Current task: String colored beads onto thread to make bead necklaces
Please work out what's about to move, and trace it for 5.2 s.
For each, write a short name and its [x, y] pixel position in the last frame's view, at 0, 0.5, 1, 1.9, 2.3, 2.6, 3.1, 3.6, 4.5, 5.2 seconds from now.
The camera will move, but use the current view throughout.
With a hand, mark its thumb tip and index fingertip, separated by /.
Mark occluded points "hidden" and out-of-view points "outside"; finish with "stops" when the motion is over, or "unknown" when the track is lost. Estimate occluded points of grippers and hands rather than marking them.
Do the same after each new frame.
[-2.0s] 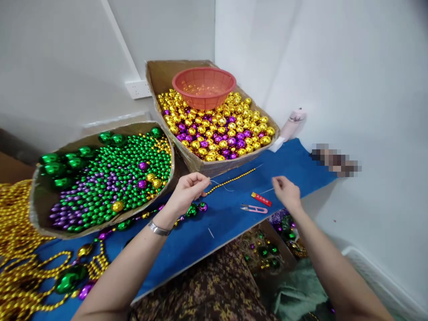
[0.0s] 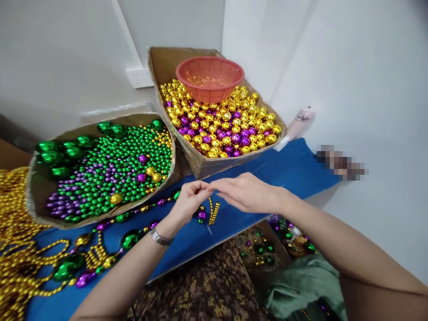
green, purple and gold bead necklace: [140, 227] [132, 235] [114, 244] [141, 239] [137, 238] [137, 237] [134, 237] [132, 238] [135, 235] [132, 237]
left hand: [215, 188]/[212, 193] [215, 194]/[210, 200] [213, 183]/[208, 189] [228, 218]/[221, 223] [211, 204]/[209, 209] [211, 211]/[214, 208] [204, 210]/[213, 206] [207, 214]/[216, 208] [181, 209]/[183, 218] [180, 199]/[182, 208]
right hand: [222, 195]/[210, 189] [220, 189]/[221, 192] [213, 113]/[223, 138] [180, 194]/[182, 192] [216, 214]/[217, 219] [216, 208]/[212, 210] [210, 208]/[209, 213] [215, 198]/[212, 201] [210, 211]/[211, 219] [218, 198]/[216, 201]

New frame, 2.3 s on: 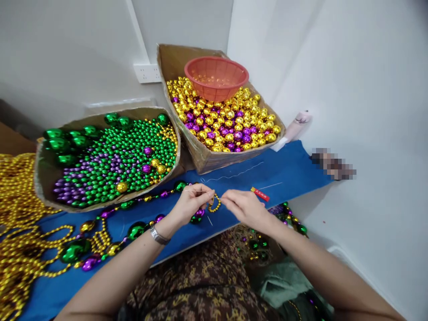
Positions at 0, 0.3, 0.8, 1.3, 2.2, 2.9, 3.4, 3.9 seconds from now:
green, purple and gold bead necklace: [147, 218] [149, 217] [145, 217] [145, 217] [146, 216] [145, 215] [164, 203] [165, 187]
left hand: [216, 191]/[213, 197] [216, 197]/[218, 196] [209, 197]/[218, 194] [213, 200]/[221, 194] [189, 194]/[189, 203] [189, 184]/[190, 193] [168, 102]/[164, 121] unknown
right hand: [220, 201]/[220, 207] [220, 195]/[216, 198] [214, 196]/[212, 201] [220, 186]/[216, 190] [213, 199]/[214, 207] [222, 187]/[219, 190] [199, 138]/[212, 147] [183, 111]/[209, 127]

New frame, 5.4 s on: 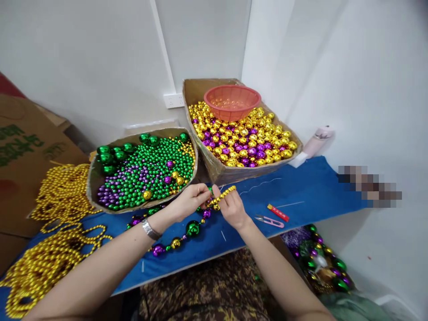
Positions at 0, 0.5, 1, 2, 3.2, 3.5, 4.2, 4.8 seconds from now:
green, purple and gold bead necklace: [187, 223] [187, 224] [174, 217] [182, 229] [184, 226] [186, 224] stops
left hand: [215, 192]/[210, 199] [205, 188]/[203, 196] [207, 206]/[206, 213] [195, 207]/[196, 211] [175, 196]/[176, 206] [187, 197]/[192, 201] [195, 197]/[199, 202] [200, 199]/[202, 205]
right hand: [219, 197]/[210, 186] [225, 217]/[218, 212] [214, 196]/[213, 201] [203, 199]/[204, 202] [224, 191]/[226, 200] [221, 200]/[220, 204] [205, 203]/[201, 200] [196, 206]/[196, 205]

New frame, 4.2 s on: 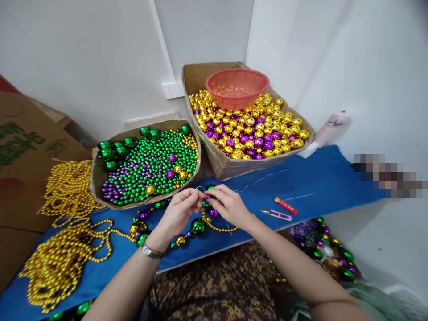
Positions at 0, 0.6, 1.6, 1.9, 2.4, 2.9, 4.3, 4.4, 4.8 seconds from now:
green, purple and gold bead necklace: [193, 221] [192, 221] [194, 221] [192, 222] [191, 217] [200, 212] [190, 206] stops
pink thread snips: [278, 215] [278, 215] [278, 215] [278, 215] [278, 215] hidden [242, 200] [241, 201] [257, 204]
left hand: [199, 193]/[203, 198] [204, 195]/[206, 202] [189, 199]/[187, 207] [194, 197]/[196, 204] [223, 200]/[225, 184] [232, 205]/[243, 198] [234, 201]/[245, 186] [234, 201]/[245, 186] [230, 198]/[240, 181]
right hand: [210, 199]/[205, 195] [201, 202]/[200, 201] [230, 188]/[233, 195] [210, 205]/[210, 200] [226, 180]/[225, 191] [254, 166]/[250, 176] [243, 201]/[240, 203] [242, 201]/[239, 204] [257, 203]/[251, 202]

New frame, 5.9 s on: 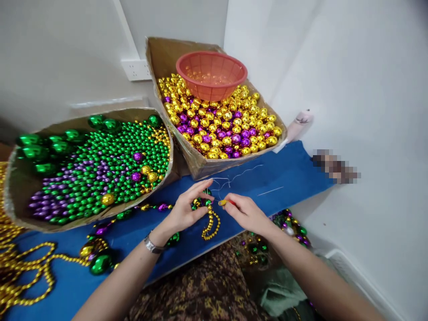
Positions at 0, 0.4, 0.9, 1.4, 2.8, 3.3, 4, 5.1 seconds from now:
green, purple and gold bead necklace: [155, 226] [152, 228] [152, 227] [161, 239] hidden outside hidden hidden
red and yellow lighter: [227, 202] [223, 201] [228, 202] hidden [247, 207] stops
left hand: [209, 208]/[212, 181] [210, 208]/[212, 181] [209, 207]/[210, 179] [201, 188]/[193, 150] unknown
right hand: [223, 203]/[226, 211] [217, 196]/[224, 209] [221, 199]/[226, 203] [235, 199]/[233, 192] unknown

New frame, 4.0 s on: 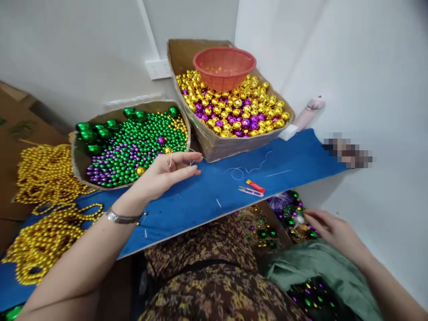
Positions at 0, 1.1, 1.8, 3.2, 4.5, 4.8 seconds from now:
long strand of small gold beads: [47, 241] [47, 241] [48, 241] [40, 226] [35, 226] [32, 228]
long white thread: [246, 170] [246, 170] [243, 173] [237, 175] [234, 176] [233, 175]
right hand: [308, 220]/[303, 219] [225, 176]/[226, 178] [200, 194]/[201, 196] [190, 208]/[189, 207] [187, 198]/[181, 194] [186, 199]/[182, 193]

